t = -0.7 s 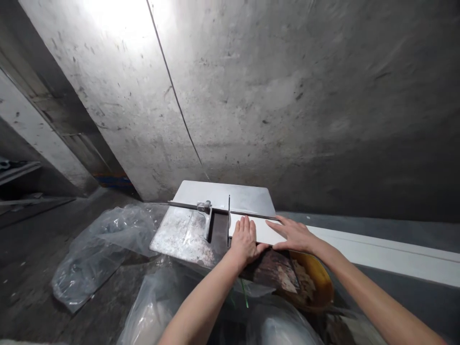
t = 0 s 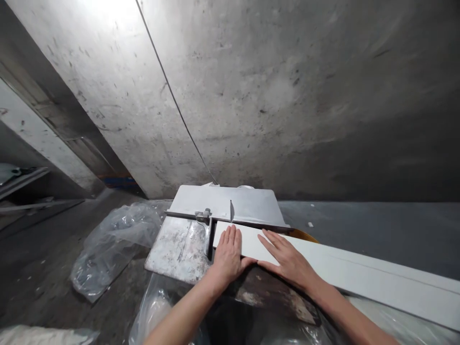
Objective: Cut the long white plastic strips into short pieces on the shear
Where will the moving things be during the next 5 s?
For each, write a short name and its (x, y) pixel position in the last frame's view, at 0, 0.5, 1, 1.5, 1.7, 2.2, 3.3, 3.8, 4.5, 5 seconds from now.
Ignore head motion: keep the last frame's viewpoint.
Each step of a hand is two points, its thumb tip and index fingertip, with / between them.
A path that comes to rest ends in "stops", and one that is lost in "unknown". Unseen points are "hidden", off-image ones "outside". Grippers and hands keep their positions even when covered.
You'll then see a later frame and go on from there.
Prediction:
bundle of long white plastic strips: (331, 265) (322, 253) (319, 252) (344, 255) (339, 240) (344, 224) (334, 255) (335, 252) (345, 224) (350, 257)
sliding cutting table with metal fence: (226, 261) (226, 261) (226, 261) (229, 260) (227, 247) (227, 230) (227, 262) (227, 260) (227, 231) (228, 260)
bunch of short white plastic pieces: hidden hidden hidden hidden hidden hidden hidden hidden (224, 212) (221, 278)
right hand: (262, 261)/(258, 237) (263, 251)/(255, 235) (308, 231)/(309, 240) (252, 254)/(254, 229) (252, 241)/(253, 217) (250, 225)/(249, 206) (242, 250)/(239, 230) (249, 254)/(249, 228) (247, 225)/(245, 206) (251, 256)/(249, 231)

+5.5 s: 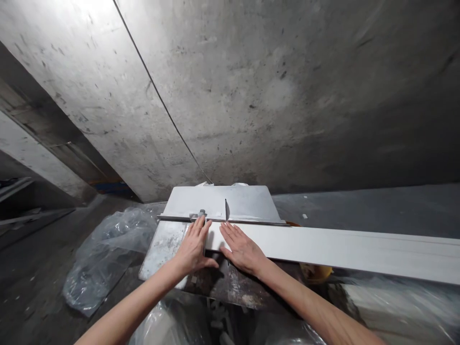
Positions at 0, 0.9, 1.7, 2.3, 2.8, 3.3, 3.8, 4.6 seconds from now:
bundle of long white plastic strips: (332, 248) (338, 227) (328, 247) (336, 213) (345, 246) (332, 248) (322, 225) (346, 250)
sliding cutting table with metal fence: (224, 262) (222, 241) (223, 261) (221, 229) (225, 260) (223, 261) (223, 240) (225, 263)
left hand: (215, 265)/(210, 223) (221, 235)/(217, 210) (213, 267)/(205, 226) (219, 222)/(218, 197) (220, 255)/(215, 223) (212, 281)/(207, 240) (218, 232)/(217, 207) (215, 308)/(222, 259)
right hand: (221, 248)/(219, 229) (238, 233)/(236, 212) (212, 246)/(212, 226) (238, 220)/(236, 202) (245, 251)/(243, 225) (216, 249)/(217, 227) (240, 232)/(238, 212) (246, 255)/(242, 230)

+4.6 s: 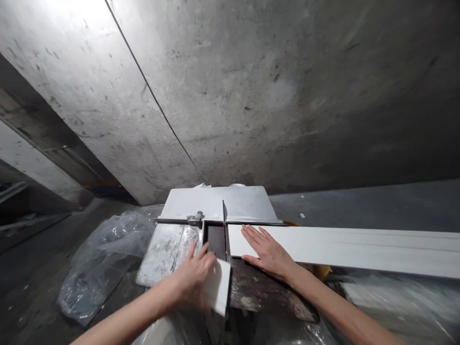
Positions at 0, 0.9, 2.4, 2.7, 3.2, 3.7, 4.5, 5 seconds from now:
bundle of long white plastic strips: (341, 247) (332, 217) (325, 237) (311, 209) (340, 246) (312, 245) (293, 210) (320, 241)
sliding cutting table with metal fence: (223, 265) (220, 234) (222, 254) (218, 226) (223, 263) (223, 263) (218, 228) (222, 260)
left hand: (214, 310)/(220, 260) (219, 231)/(215, 203) (220, 245)/(217, 217) (219, 220)/(216, 198) (214, 271)/(216, 234) (202, 271)/(198, 235) (218, 221)/(212, 195) (216, 256)/(213, 224)
right hand: (244, 256)/(240, 230) (236, 229)/(235, 210) (235, 244)/(234, 220) (233, 216)/(232, 201) (245, 252)/(243, 227) (209, 246)/(210, 228) (233, 220)/(233, 202) (240, 250)/(238, 225)

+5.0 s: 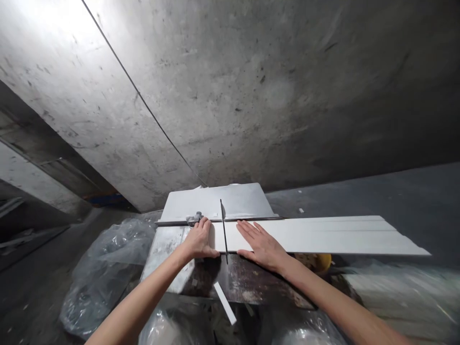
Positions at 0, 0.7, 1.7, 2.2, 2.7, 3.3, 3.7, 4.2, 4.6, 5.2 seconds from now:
bundle of long white plastic strips: (316, 236) (287, 239) (298, 237) (271, 239) (267, 224) (276, 230) (265, 240) (255, 238) (249, 208) (268, 241)
sliding cutting table with metal fence: (223, 263) (219, 265) (223, 264) (222, 267) (219, 248) (222, 255) (221, 265) (221, 265) (217, 228) (222, 266)
bunch of short white plastic pieces: hidden hidden hidden hidden hidden (217, 231) (218, 319) hidden hidden hidden
left hand: (217, 258)/(212, 227) (217, 258)/(211, 220) (218, 260)/(213, 226) (211, 282)/(204, 248) (218, 243)/(210, 208) (219, 249)/(213, 219) outside/(218, 285) (220, 255)/(214, 217) (218, 223)/(210, 196) (216, 289)/(214, 247)
right hand: (240, 251)/(237, 226) (214, 249)/(215, 225) (241, 252)/(238, 227) (210, 251)/(211, 229) (235, 238)/(235, 217) (237, 244)/(236, 221) (225, 255)/(225, 231) (224, 253)/(225, 225) (231, 218)/(231, 202) (241, 257)/(240, 230)

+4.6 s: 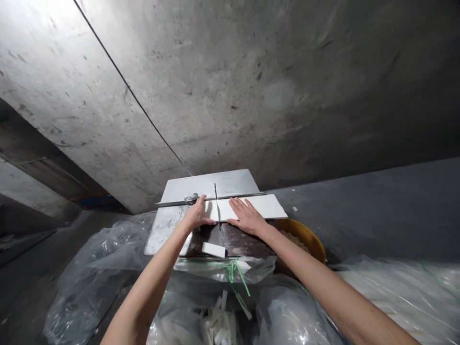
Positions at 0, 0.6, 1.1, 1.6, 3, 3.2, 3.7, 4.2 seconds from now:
bundle of long white plastic strips: (246, 208) (266, 243) (239, 243) (234, 219) (225, 243) (224, 236) (230, 212) (236, 244)
sliding cutting table with metal fence: (213, 230) (219, 271) (219, 271) (216, 240) (218, 272) (218, 262) (214, 233) (218, 271)
bunch of short white plastic pieces: hidden hidden hidden hidden hidden hidden (212, 214) (215, 293)
left hand: (214, 224)/(205, 196) (213, 297)/(210, 251) (211, 271)/(201, 228) (214, 236)/(205, 204) (216, 260)/(208, 222) (215, 255)/(207, 216) (214, 227)/(208, 206) (210, 320)/(216, 267)
right hand: (228, 219)/(228, 202) (239, 260)/(237, 232) (209, 254)/(214, 225) (230, 230)/(230, 211) (215, 256)/(216, 228) (229, 249)/(228, 224) (225, 221)/(225, 205) (231, 260)/(230, 233)

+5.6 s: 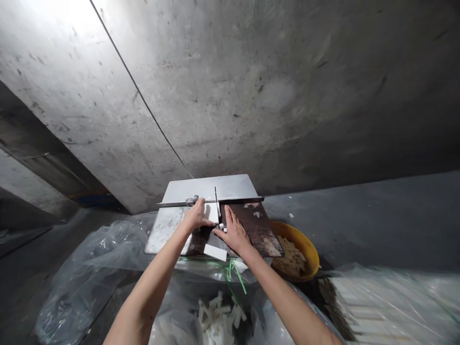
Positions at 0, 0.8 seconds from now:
bundle of long white plastic strips: (210, 214) (211, 257)
sliding cutting table with metal fence: (213, 230) (218, 271)
left hand: (213, 225)/(205, 201) (213, 282)/(209, 241)
right hand: (216, 228)/(227, 205) (230, 239)/(224, 234)

